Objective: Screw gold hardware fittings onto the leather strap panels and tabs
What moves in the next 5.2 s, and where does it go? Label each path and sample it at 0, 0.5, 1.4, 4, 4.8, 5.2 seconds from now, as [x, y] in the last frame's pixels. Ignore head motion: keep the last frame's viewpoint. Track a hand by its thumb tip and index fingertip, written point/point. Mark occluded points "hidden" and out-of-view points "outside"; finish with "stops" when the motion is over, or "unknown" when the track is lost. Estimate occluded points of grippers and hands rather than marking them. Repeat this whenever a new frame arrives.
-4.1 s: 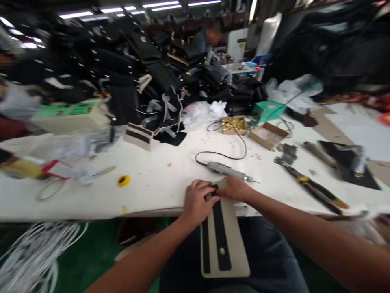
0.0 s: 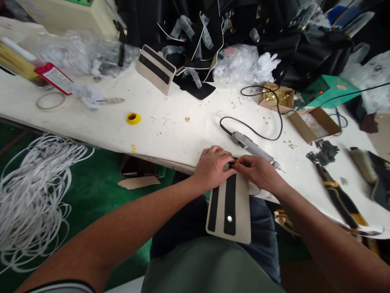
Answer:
black and beige leather panel with gold fittings: [230, 205] [229, 203] [230, 201] [231, 206] [228, 198] [226, 194]
grey electric screwdriver: [253, 148] [253, 148] [252, 148] [277, 141] [252, 135] [269, 153]
left hand: [236, 171]/[234, 162] [236, 171]/[234, 162] [236, 171]/[234, 163] [237, 170]/[234, 164] [231, 170]/[231, 162] [229, 167]/[223, 170]
right hand: [234, 165]/[236, 170] [234, 166]/[238, 167] [250, 154]/[255, 144] [240, 145]/[240, 155] [246, 138]/[250, 138] [249, 173]/[251, 168]

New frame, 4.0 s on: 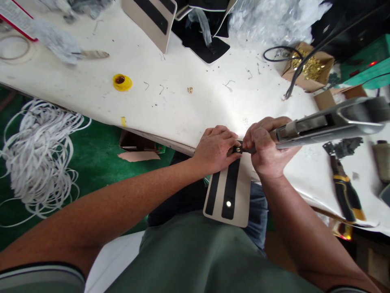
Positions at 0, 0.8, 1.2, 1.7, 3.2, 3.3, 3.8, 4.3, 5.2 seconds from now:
black and beige leather panel with gold fittings: [229, 191] [227, 183] [225, 178] [234, 200] [235, 208] [235, 203] [249, 182] [237, 168] [238, 173]
grey electric screwdriver: [323, 126] [257, 112] [267, 129] stops
left hand: [241, 156]/[239, 148] [234, 154]/[236, 146] [232, 152]/[226, 154] [241, 183]/[242, 165] [238, 184]/[240, 177] [234, 176]/[234, 168] [251, 199]/[248, 187] [239, 188]/[232, 185] [240, 190]/[225, 202]
right hand: [254, 127]/[251, 139] [259, 119]/[263, 119] [254, 160]/[257, 155] [235, 200]/[229, 198] [247, 192]/[249, 182] [260, 194]/[272, 173] [286, 183]/[279, 167] [244, 208]/[250, 198] [247, 215]/[242, 214]

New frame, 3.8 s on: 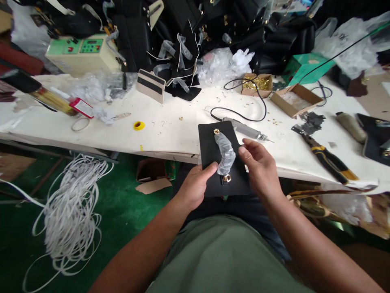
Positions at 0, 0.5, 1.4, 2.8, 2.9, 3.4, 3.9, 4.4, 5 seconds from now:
black and beige leather panel with gold fittings: [222, 158] [210, 149] [210, 152] [374, 151] outside hidden hidden hidden hidden
left hand: [220, 164]/[225, 163] [212, 159]/[214, 165] [214, 162]/[211, 176] [247, 157]/[239, 159] [240, 155]/[233, 156] [207, 137]/[206, 147] [205, 143]/[207, 148] [127, 129]/[135, 139] [117, 130]/[119, 136]
right hand: [241, 150]/[242, 145] [222, 175]/[225, 167] [225, 179]/[219, 177] outside/[379, 151] outside [261, 112]/[261, 125] [175, 119]/[178, 118] [139, 108]/[143, 109] [82, 99]/[81, 101]

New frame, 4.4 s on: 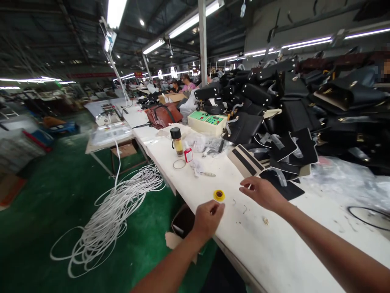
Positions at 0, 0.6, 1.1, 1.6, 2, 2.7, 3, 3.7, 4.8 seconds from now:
white plastic packet: hidden hidden [198, 151] [197, 152] [200, 151] [239, 163] [261, 210] [262, 205] [260, 183]
left hand: [223, 204]/[222, 216] [205, 185]/[203, 191] [204, 187]/[202, 192] [204, 187]/[202, 192] [204, 187]/[203, 192] [205, 184]/[204, 189] stops
right hand: [241, 188]/[241, 187] [198, 152]/[196, 151] [195, 150]/[194, 149] [196, 150]/[194, 149] [195, 145]/[196, 145] [243, 153]/[246, 154] [263, 190]/[265, 193] [281, 202]/[280, 201] [277, 197]/[275, 195]

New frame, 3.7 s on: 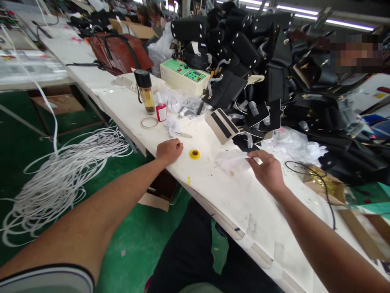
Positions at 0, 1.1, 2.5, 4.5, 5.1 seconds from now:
white plastic packet: [233, 160] [238, 139] [267, 126] [210, 255] [186, 229]
left hand: [181, 145]/[178, 148] [181, 145]/[179, 148] [181, 145]/[178, 149] [219, 277]/[218, 239] [184, 226]/[186, 220]
right hand: [248, 158]/[247, 157] [249, 151]/[248, 149] [270, 129]/[271, 132] [202, 248]/[196, 250] unknown

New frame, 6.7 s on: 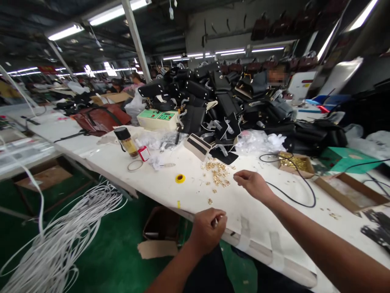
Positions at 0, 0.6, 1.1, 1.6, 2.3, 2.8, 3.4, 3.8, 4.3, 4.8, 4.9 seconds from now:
black and beige leather panel with wrapped handle: [197, 146] [197, 146] [209, 197] [194, 273] [196, 269] [199, 267] [219, 232] [267, 222] [248, 218] [254, 207] [254, 207]
left hand: [224, 217]/[227, 217] [235, 217]/[238, 216] [188, 194]/[196, 186] [185, 251]/[186, 243] [192, 250]/[195, 244] [195, 248]/[198, 243] [210, 215]/[213, 211] [227, 204]/[220, 190] [223, 213]/[226, 210] stops
right hand: [235, 177]/[234, 180] [205, 145]/[206, 146] [232, 227]/[221, 223] [218, 215]/[218, 212] [214, 201]/[214, 202] [218, 198]/[217, 199] [238, 199]/[231, 201] [274, 213]/[272, 204] [240, 207]/[235, 201] [229, 172]/[231, 172] [223, 174]/[226, 175]

